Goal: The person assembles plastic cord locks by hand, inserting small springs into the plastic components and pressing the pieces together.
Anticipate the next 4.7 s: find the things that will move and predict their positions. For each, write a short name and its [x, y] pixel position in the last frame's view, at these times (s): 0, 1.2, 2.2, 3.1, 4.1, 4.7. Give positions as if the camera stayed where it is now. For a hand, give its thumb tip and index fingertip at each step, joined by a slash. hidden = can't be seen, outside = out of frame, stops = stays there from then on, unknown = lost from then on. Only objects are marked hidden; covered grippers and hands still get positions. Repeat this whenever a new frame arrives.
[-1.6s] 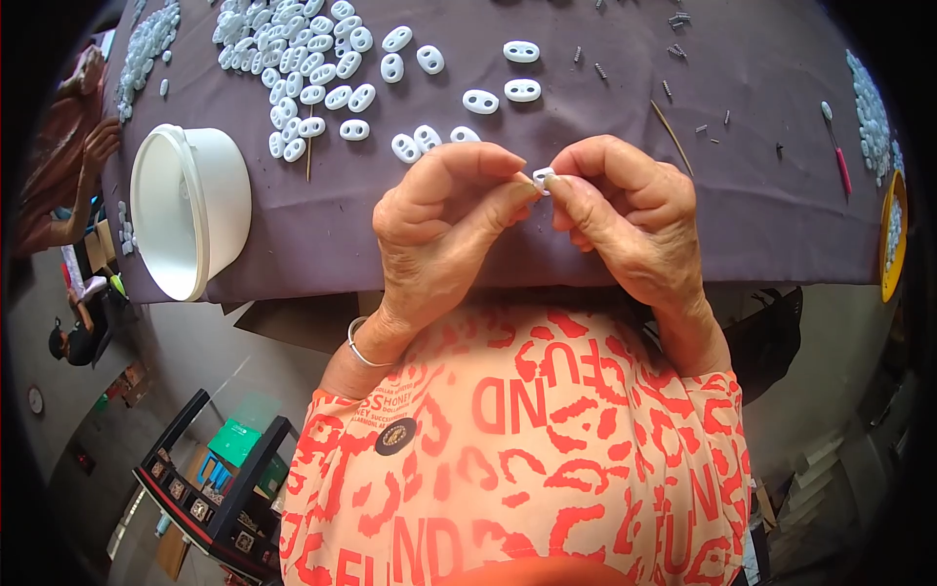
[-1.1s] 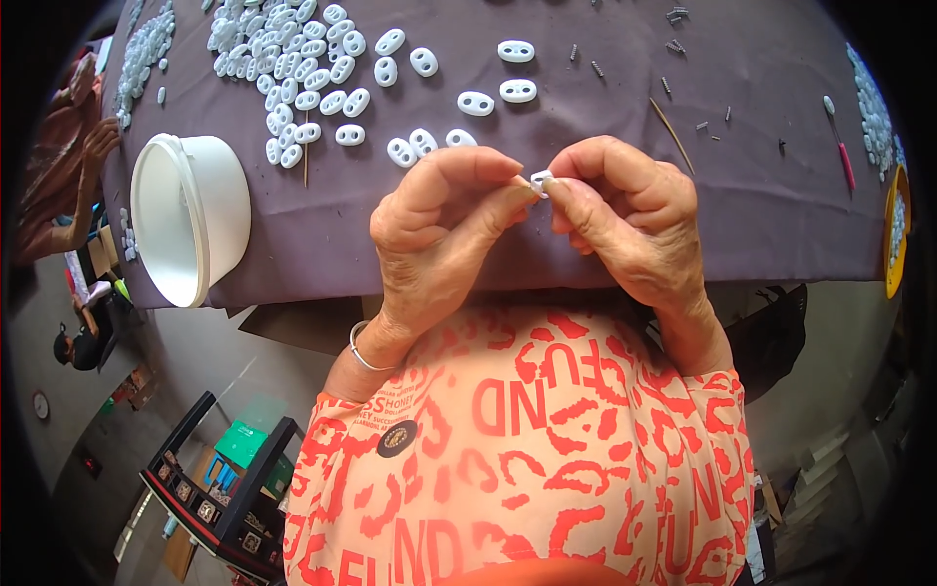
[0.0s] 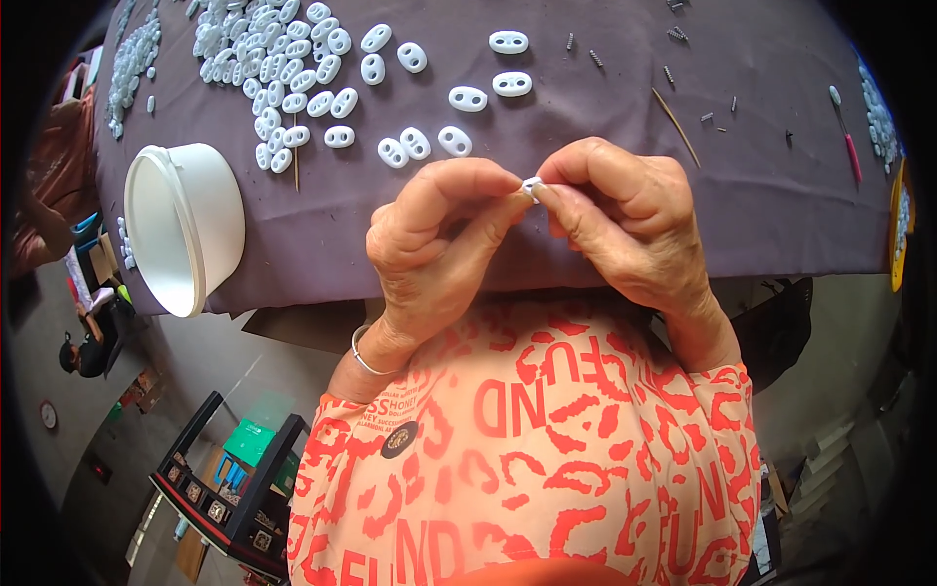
white cord lock plunger: [531, 186] [544, 163] [533, 169] [536, 162] [536, 174] [533, 170]
left hand: [515, 201]/[503, 177] [517, 188]/[512, 169] [508, 183]/[514, 174] [508, 174]/[510, 171] [517, 187]/[510, 180] [514, 182]/[507, 170]
right hand: [550, 183]/[548, 184] [557, 166]/[547, 163] [548, 170]/[541, 168] [549, 166]/[538, 157] [550, 170]/[547, 172] [546, 164]/[546, 168]

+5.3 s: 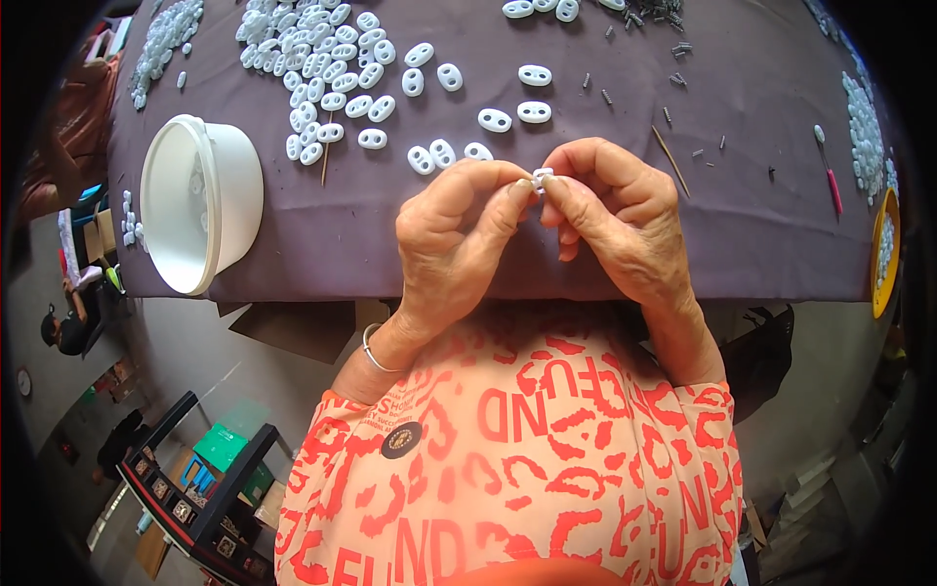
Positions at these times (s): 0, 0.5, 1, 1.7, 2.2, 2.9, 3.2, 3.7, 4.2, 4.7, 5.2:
white cord lock plunger: [542, 179] [545, 183] [544, 186] [546, 181] [540, 183] [545, 188] [564, 198] [555, 182] [545, 186] [543, 190] [539, 192]
left hand: [520, 191]/[519, 182] [522, 194]/[523, 182] [522, 202]/[523, 178] [518, 191]/[520, 174] [518, 193]/[519, 176] [514, 197]/[517, 177] [512, 197]/[513, 174] [513, 195]/[512, 172] [523, 198]/[506, 142] [525, 200]/[508, 145] [517, 205]/[515, 164]
right hand: [553, 180]/[540, 175] [559, 184]/[544, 172] [557, 186]/[548, 165] [556, 189]/[549, 157] [552, 190]/[546, 166] [558, 190]/[548, 177] [569, 190]/[558, 174] [559, 191]/[558, 171] [557, 188]/[551, 173] [558, 190]/[552, 180] [554, 193]/[549, 186]

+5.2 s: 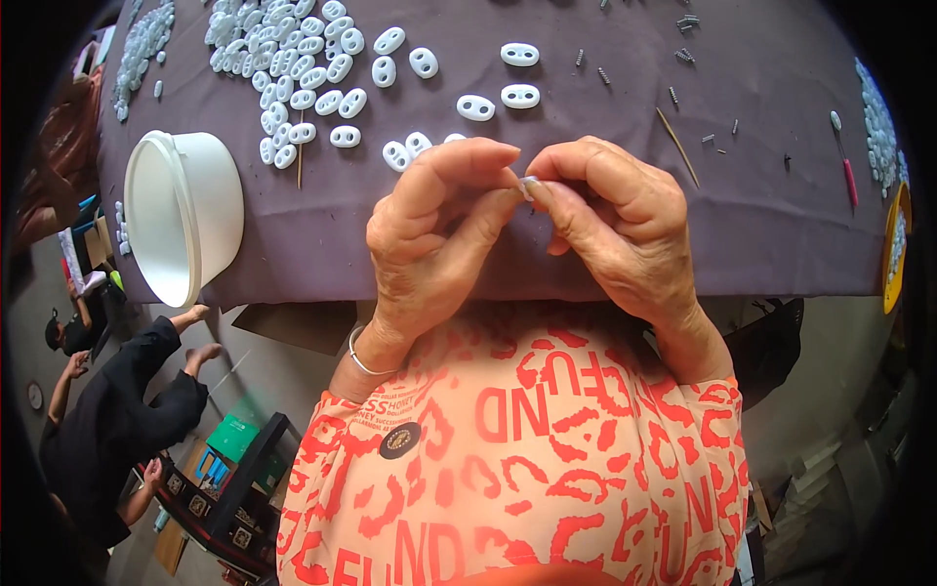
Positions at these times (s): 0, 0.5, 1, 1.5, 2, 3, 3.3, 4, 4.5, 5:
white cord lock plunger: [529, 186] [531, 190] [546, 175] [605, 162] [602, 169] [751, 105] [721, 91] stops
small metal spring: [523, 186] [523, 183] [529, 185] [546, 199] hidden hidden hidden hidden hidden hidden
white cord lock plunger: hidden hidden hidden hidden hidden hidden hidden hidden [380, 37] [550, 79]
left hand: [506, 198]/[501, 154] [512, 197]/[507, 152] [522, 201]/[502, 134] [530, 212]/[532, 186] [534, 204]/[527, 194] [528, 183]/[527, 175] [540, 194]/[534, 185] [561, 215]/[556, 208] [572, 233]/[565, 224] [543, 223]/[547, 212]
right hand: [546, 185]/[541, 177] [550, 180]/[541, 172] [557, 173]/[548, 171] [614, 155]/[598, 151] [608, 163]/[595, 164] [755, 112]/[753, 112] [741, 84]/[749, 82] [423, 10]/outside [392, 41]/[371, 25] [566, 78]/[558, 61]

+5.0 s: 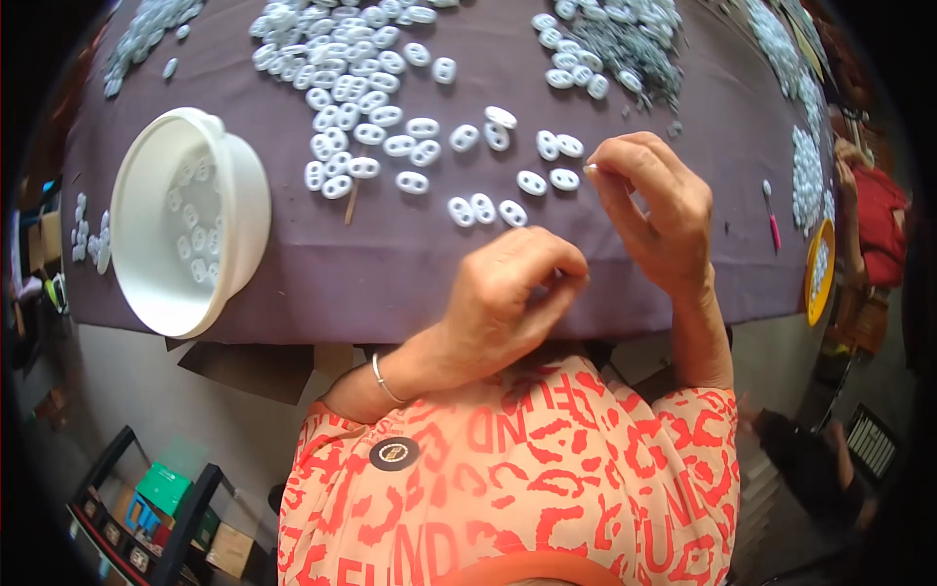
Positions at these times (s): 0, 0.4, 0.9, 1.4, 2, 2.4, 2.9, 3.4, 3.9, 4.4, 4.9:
small metal spring: hidden hidden hidden hidden [571, 256] [568, 251] [563, 249] [558, 241] [561, 240] [557, 236] [556, 231]
white cord lock plunger: [591, 170] [598, 237] [598, 237] [603, 238] [586, 250] [583, 251] [576, 250] [577, 240] [576, 239] [570, 234] [568, 229]
left hand: [563, 278]/[575, 270] [551, 265]/[554, 255] [549, 263]/[549, 250] [554, 261]/[549, 243] [558, 263]/[560, 241] [554, 262]/[553, 230] [551, 256]/[547, 230] [556, 254]/[549, 201] [547, 249]/[543, 237] [544, 243]/[543, 238] [546, 239]/[548, 229]
right hand: [599, 170]/[604, 159] [639, 232]/[648, 221] [605, 243]/[609, 227] [612, 243]/[616, 235] [592, 260]/[590, 247] [596, 256]/[589, 249] [588, 252]/[583, 250] [584, 240]/[572, 240] [584, 240]/[572, 237] [577, 238]/[567, 236] [575, 232]/[564, 228]

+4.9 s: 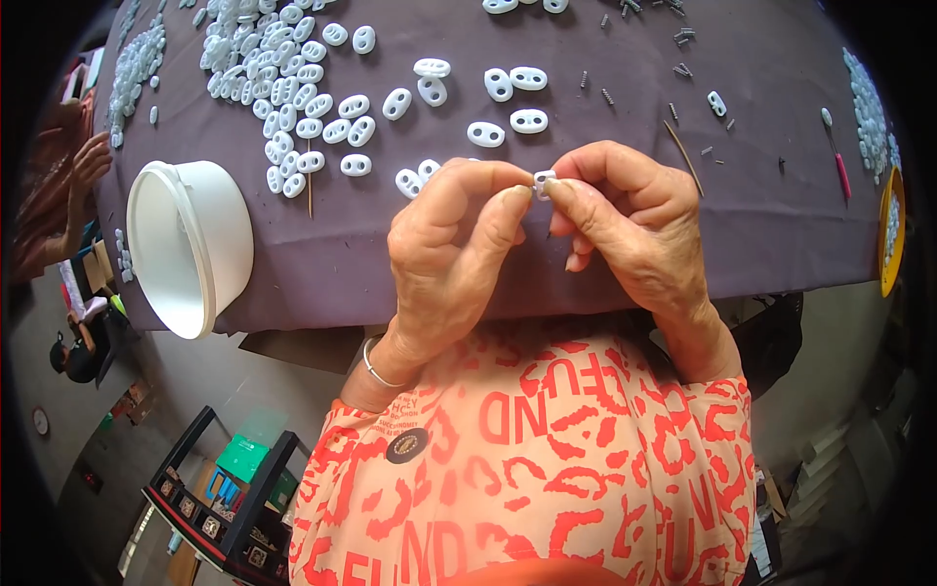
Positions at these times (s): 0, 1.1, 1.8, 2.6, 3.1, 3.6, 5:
small metal spring: [533, 186] hidden [561, 163] [559, 167] [554, 176] hidden [559, 179]
white cord lock plunger: [545, 183] [540, 184] [582, 162] [581, 168] [568, 176] [562, 186] [580, 181]
white oval cord lock shell: [529, 120] [529, 120] [529, 120] [504, 195] [499, 201] hidden [534, 187]
left hand: [521, 198]/[522, 185] [523, 195]/[518, 195] [515, 133]/[496, 110] [530, 194]/[527, 175] [538, 188]/[535, 171] [540, 190]/[537, 178] [529, 191]/[511, 173]
right hand: [557, 185]/[546, 181] [552, 187]/[544, 190] [594, 163]/[580, 160] [594, 169]/[580, 166] [582, 178]/[572, 175] [579, 185]/[575, 187] [593, 180]/[585, 179]

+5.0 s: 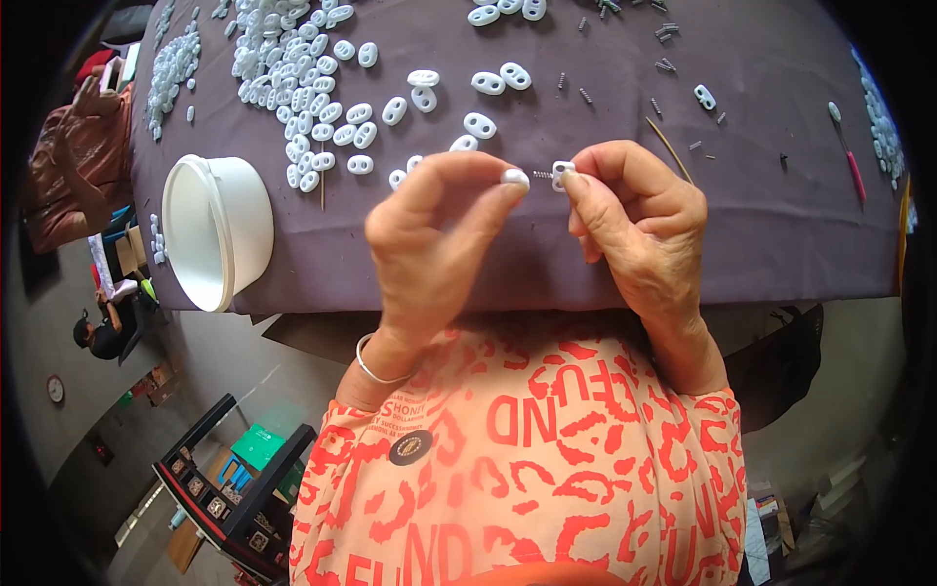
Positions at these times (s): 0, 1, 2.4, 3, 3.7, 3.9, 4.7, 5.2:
small metal spring: [542, 174] [525, 195] hidden hidden hidden hidden hidden hidden
white cord lock plunger: [562, 176] [534, 196] [520, 200] [503, 169] [513, 175] [514, 173] [511, 185] [502, 183]
white oval cord lock shell: [514, 180] [510, 197] [504, 201] [484, 178] [506, 190] [508, 187] [504, 195] [495, 194]
left hand: [516, 186]/[499, 170] [506, 196]/[501, 180] [501, 202]/[495, 183] [483, 178]/[479, 168] [492, 184]/[502, 183] [496, 183]/[508, 182] [494, 191]/[507, 188] [486, 193]/[495, 188]
right hand: [574, 173]/[568, 174] [551, 193]/[551, 197] [539, 196]/[536, 202] [517, 200]/[518, 157] [529, 202]/[528, 167] [530, 205]/[528, 166] [512, 208]/[515, 173] [509, 203]/[508, 176]

